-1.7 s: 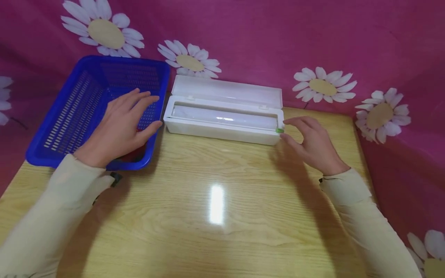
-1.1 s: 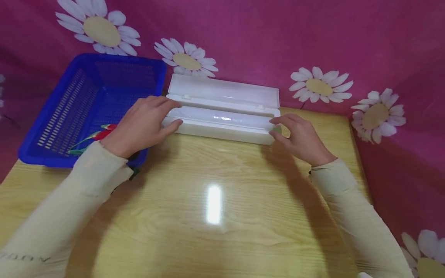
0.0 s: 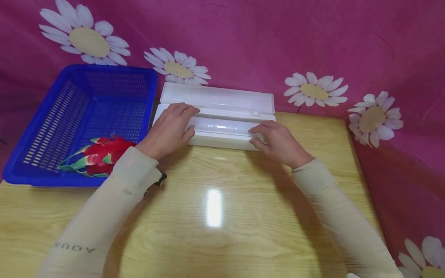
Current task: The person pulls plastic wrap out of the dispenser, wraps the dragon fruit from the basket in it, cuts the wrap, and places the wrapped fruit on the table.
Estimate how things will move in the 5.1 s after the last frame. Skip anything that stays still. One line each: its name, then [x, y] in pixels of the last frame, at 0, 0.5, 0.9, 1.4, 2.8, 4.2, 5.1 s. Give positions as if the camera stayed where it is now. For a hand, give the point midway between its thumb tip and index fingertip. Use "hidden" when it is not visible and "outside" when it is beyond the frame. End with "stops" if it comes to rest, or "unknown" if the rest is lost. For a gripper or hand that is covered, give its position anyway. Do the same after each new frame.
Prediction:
left hand: [200, 119] [193, 119] [192, 124] [185, 128] [185, 117] [184, 114] [178, 108]
right hand: [251, 137] [253, 135] [254, 132] [254, 129] [256, 124] [262, 120] [267, 117]

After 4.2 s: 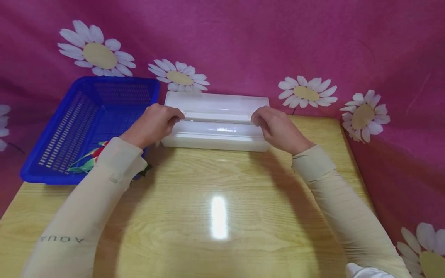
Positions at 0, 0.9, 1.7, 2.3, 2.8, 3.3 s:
clear plastic wrap sheet: [218, 126] [217, 124] [218, 120] [217, 117] [216, 115] [217, 112]
left hand: [186, 119] [180, 114] [177, 111] [172, 104] [167, 99] [163, 92]
right hand: [258, 121] [262, 118] [268, 113] [274, 107] [278, 102] [284, 93]

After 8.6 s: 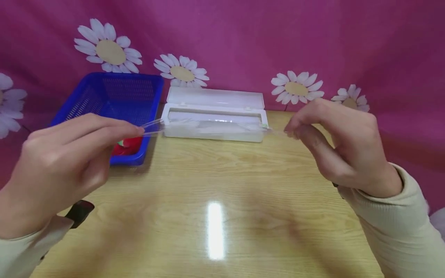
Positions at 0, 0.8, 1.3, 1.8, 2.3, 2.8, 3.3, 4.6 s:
clear plastic wrap sheet: [215, 127] [215, 150] [214, 158] [214, 162] [211, 166] [211, 172] [211, 176] [211, 179]
left hand: [131, 138] [141, 180] [146, 191] [155, 199] [163, 201] [171, 217] [178, 222] [179, 224]
right hand: [294, 130] [288, 168] [276, 182] [274, 190] [259, 194] [253, 203] [248, 218] [243, 226]

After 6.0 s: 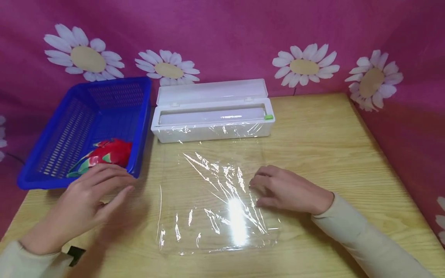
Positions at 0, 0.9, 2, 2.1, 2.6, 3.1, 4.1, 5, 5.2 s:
red dragon fruit: [107, 157] [107, 157] [107, 157] [107, 157] [107, 157] [112, 152] [106, 146] [93, 128] [95, 128]
left hand: [141, 184] [114, 138] [115, 151] [116, 152] [123, 157] [125, 152] [121, 144] [109, 127] [112, 126]

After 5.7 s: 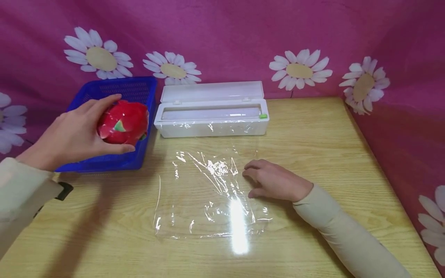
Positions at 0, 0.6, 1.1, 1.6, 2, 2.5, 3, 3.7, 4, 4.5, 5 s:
red dragon fruit: [120, 123] [139, 131] [151, 139] [162, 147] [178, 160] [190, 164] [202, 173] [212, 184] stops
left hand: [134, 124] [152, 132] [164, 139] [175, 148] [189, 160] [200, 165] [211, 173] [221, 184] [223, 187] [223, 184] [223, 183]

